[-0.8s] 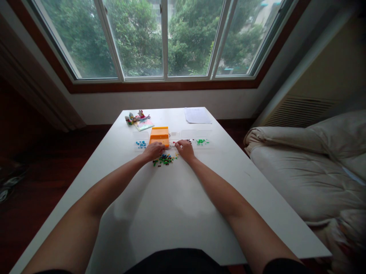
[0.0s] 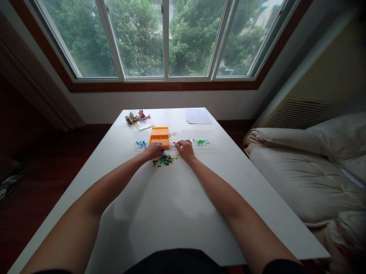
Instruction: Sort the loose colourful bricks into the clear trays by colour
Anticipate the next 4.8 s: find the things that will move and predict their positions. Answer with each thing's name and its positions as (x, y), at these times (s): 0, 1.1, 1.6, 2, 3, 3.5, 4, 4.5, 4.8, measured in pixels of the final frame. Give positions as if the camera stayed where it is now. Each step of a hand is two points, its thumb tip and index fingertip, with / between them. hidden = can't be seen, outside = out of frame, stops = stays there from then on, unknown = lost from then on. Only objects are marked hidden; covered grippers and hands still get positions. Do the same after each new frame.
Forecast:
small blue brick: hidden hidden hidden (161, 154) (138, 143) hidden hidden hidden hidden
left hand: (163, 150)/(163, 152) (162, 146)/(163, 147) (164, 150)/(164, 151) (162, 153)/(163, 153) (139, 141)/(140, 140) (143, 143)/(145, 142) (144, 144)/(147, 143) (147, 145)/(150, 145) (148, 145)/(150, 145)
right hand: (177, 144)/(176, 147) (176, 144)/(176, 147) (176, 144)/(177, 148) (177, 144)/(177, 148) (175, 145)/(176, 148) (155, 161)/(154, 154) (156, 159)/(154, 156) (187, 136)/(183, 138) (189, 136)/(185, 137)

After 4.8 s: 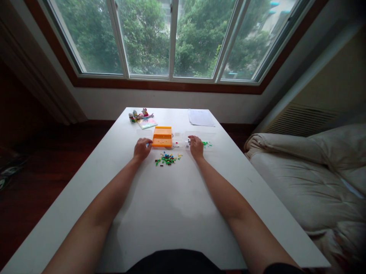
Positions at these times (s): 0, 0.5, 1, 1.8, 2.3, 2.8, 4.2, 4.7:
small dark brown brick: hidden hidden hidden (178, 152) (179, 152) (188, 141) hidden hidden
small dark brown brick: hidden hidden hidden hidden hidden hidden (179, 158) (184, 149)
left hand: (151, 144)/(153, 144) (151, 144)/(153, 144) (151, 144)/(153, 144) (151, 144)/(153, 144) (151, 144)/(153, 144) (152, 144)/(154, 145) (162, 153)/(165, 154) (162, 152)/(164, 153)
right hand: (194, 137)/(189, 137) (170, 149)/(168, 150) (164, 157)/(162, 157) (180, 150)/(178, 152) (179, 152)/(178, 151) (189, 140)/(188, 141) (181, 159)/(179, 158) (185, 150)/(183, 150)

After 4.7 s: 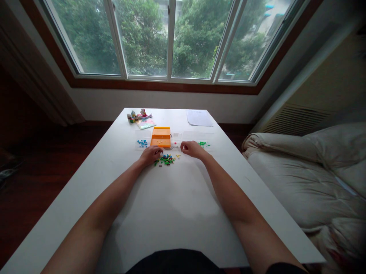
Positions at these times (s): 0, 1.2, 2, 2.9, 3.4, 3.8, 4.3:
small blue brick: hidden hidden (162, 152) (139, 141) hidden hidden hidden
small dark brown brick: (182, 149) (188, 143) hidden hidden hidden hidden hidden
left hand: (160, 153)/(163, 153) (160, 153)/(162, 151) (162, 152)/(162, 152) (139, 140)/(137, 139) (154, 149)/(155, 148) (159, 155)/(160, 155) (155, 142)/(155, 142)
right hand: (183, 151)/(182, 150) (191, 143)/(190, 143) (186, 146)/(185, 146) (186, 147)/(185, 147) (183, 153)/(181, 154) stops

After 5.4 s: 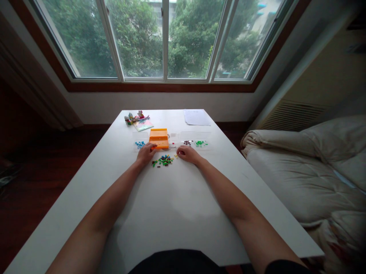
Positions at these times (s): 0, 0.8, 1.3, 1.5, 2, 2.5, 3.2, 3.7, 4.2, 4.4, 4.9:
small blue brick: hidden hidden hidden hidden hidden hidden hidden (157, 155) (149, 150) (146, 148) (138, 143)
small tan brick: (177, 155) (167, 151) (163, 149) (154, 143) hidden hidden hidden hidden hidden hidden hidden
left hand: (155, 150)/(157, 147) (165, 152)/(166, 152) (162, 150)/(163, 149) (154, 143)/(154, 144) (156, 148)/(157, 149) (160, 161)/(163, 161) (160, 156)/(163, 156) (157, 155)/(157, 155) (156, 152)/(156, 153) (154, 150)/(156, 150) (137, 141)/(138, 140)
right hand: (180, 155)/(178, 155) (170, 152)/(172, 151) (170, 152)/(170, 151) (170, 153)/(169, 152) (171, 153)/(169, 154) (171, 153)/(170, 154) (171, 153)/(170, 154) (172, 153)/(171, 154) (167, 164)/(167, 163) (166, 164)/(166, 163) (166, 162)/(165, 161)

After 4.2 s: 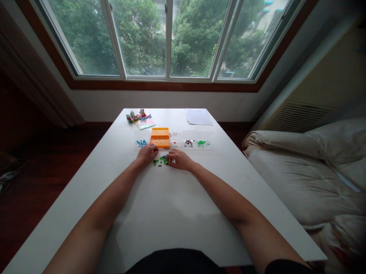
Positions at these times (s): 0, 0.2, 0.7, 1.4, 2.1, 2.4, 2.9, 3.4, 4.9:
small green brick: hidden hidden (166, 157) (170, 154) (191, 139) (202, 138) hidden hidden hidden
small blue brick: (150, 149) (147, 147) (140, 142) hidden hidden hidden hidden hidden hidden
left hand: (157, 151)/(158, 152) (156, 149)/(157, 149) (139, 139)/(139, 139) (132, 140)/(134, 139) (144, 141)/(145, 141) (144, 141)/(145, 142) (144, 142)/(146, 142) (147, 144)/(149, 143) (168, 156)/(170, 157)
right hand: (168, 163)/(168, 162) (167, 163)/(167, 162) (167, 161)/(166, 160) (172, 155)/(169, 154) (193, 139)/(192, 138) (205, 137)/(204, 136) (201, 138)/(198, 137) (173, 159)/(171, 159) (181, 149)/(180, 149)

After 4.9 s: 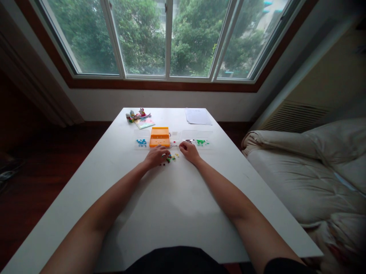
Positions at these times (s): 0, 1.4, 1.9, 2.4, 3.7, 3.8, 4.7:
small dark brown brick: hidden (175, 162) (175, 162) (175, 162) (176, 157) (178, 153) hidden
left hand: (168, 155)/(170, 156) (172, 160)/(174, 161) (172, 156)/(173, 158) (149, 141)/(150, 140) (144, 141)/(146, 141) (147, 143)/(149, 142) (174, 162)/(179, 156)
right hand: (181, 148)/(180, 148) (179, 148)/(179, 149) (180, 148)/(179, 149) (179, 149)/(178, 149) (177, 158)/(176, 158) (178, 153)/(178, 152) (189, 141)/(188, 144)

